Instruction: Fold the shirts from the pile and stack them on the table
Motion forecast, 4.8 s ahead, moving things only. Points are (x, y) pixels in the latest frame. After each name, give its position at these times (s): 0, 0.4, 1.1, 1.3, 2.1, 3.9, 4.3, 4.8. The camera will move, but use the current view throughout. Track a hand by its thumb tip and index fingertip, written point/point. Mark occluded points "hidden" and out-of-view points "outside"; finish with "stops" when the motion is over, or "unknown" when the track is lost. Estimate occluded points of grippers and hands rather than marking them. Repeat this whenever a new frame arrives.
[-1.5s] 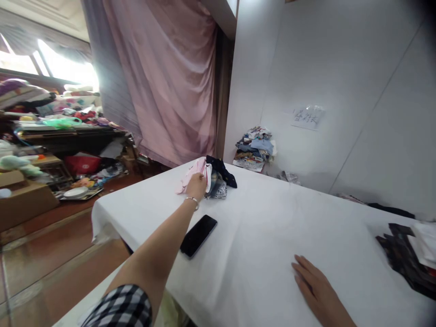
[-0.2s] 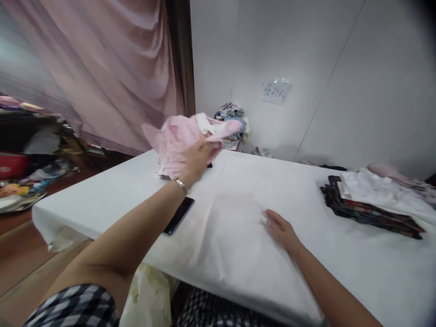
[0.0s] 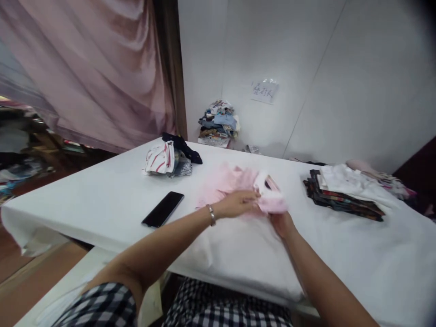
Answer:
pink polka-dot shirt: (238, 188) (249, 203) (248, 204) (254, 203) (255, 201) (255, 204) (251, 201) (253, 205)
left hand: (255, 203)/(260, 200) (248, 210)/(250, 209) (229, 203)/(227, 190) (223, 198)/(225, 192) (225, 179)/(220, 174) (205, 172)/(197, 166) (207, 190)/(197, 180) (203, 190)/(199, 177)
right hand: (274, 201)/(267, 198) (291, 198)/(275, 197) (278, 207)/(278, 199) (290, 204)/(291, 198) (303, 200)/(303, 197) unknown

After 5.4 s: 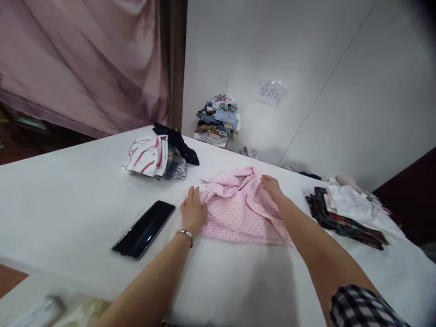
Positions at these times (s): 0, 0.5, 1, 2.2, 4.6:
pink polka-dot shirt: (242, 209) (249, 210) (260, 228) (259, 216) (264, 231)
left hand: (202, 204)/(198, 189) (201, 199)/(201, 195) (237, 231)/(233, 224) (218, 164)/(211, 163) (221, 213)/(213, 220)
right hand: (261, 179)/(261, 175) (273, 233)/(263, 225) (299, 300)/(284, 294) (328, 208)/(325, 203) (260, 282)/(251, 283)

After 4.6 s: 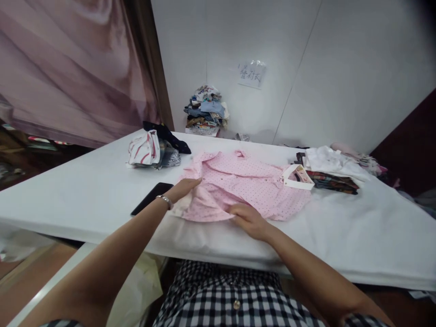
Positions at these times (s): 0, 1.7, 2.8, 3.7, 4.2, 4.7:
pink polka-dot shirt: (238, 186) (232, 176) (236, 183) (248, 189) (245, 189) (235, 183)
left hand: (204, 179)/(202, 188) (194, 164)/(189, 167) (192, 188)/(186, 178) (179, 192)/(181, 184) (187, 178)/(181, 175) (199, 166)/(197, 169)
right hand: (233, 215)/(228, 218) (303, 147)/(300, 152) (307, 211)/(307, 199) unknown

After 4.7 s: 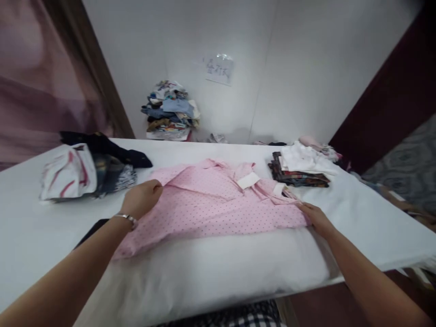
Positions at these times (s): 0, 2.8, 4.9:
pink polka-dot shirt: (211, 202) (209, 201) (223, 195)
left hand: (160, 189)/(160, 192) (149, 201)/(147, 194) (154, 185)/(143, 184)
right hand: (295, 203)/(294, 206) (304, 211)/(295, 202) (243, 229)/(234, 217)

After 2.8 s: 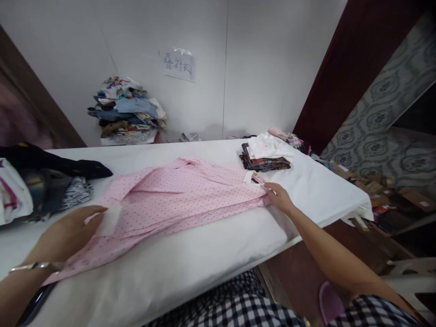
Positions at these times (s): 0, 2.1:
pink polka-dot shirt: (181, 200) (195, 192)
left hand: (109, 213)/(107, 207) (115, 196)/(100, 197)
right hand: (269, 191)/(262, 186) (217, 218)/(208, 210)

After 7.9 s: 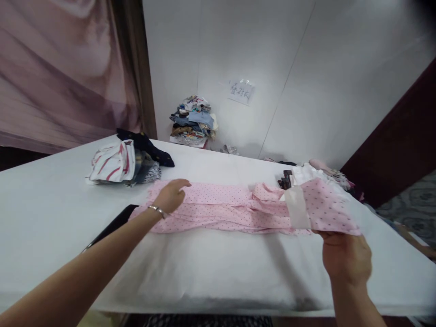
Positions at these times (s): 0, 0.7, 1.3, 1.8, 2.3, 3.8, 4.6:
pink polka-dot shirt: (228, 207) (223, 209) (221, 210) (217, 211) (226, 208) (227, 209) (224, 208)
left hand: (185, 193)/(192, 187) (243, 255)/(259, 252) (195, 213)/(197, 205) (191, 219)/(187, 221) (176, 208)/(173, 205) (184, 198)/(178, 203) (176, 193)/(172, 199)
right hand: (330, 220)/(328, 202) (270, 186)/(262, 182) (278, 201)/(273, 201) (274, 200)/(262, 195) (283, 195)/(281, 195) (280, 197)/(281, 200) (304, 206)/(303, 210)

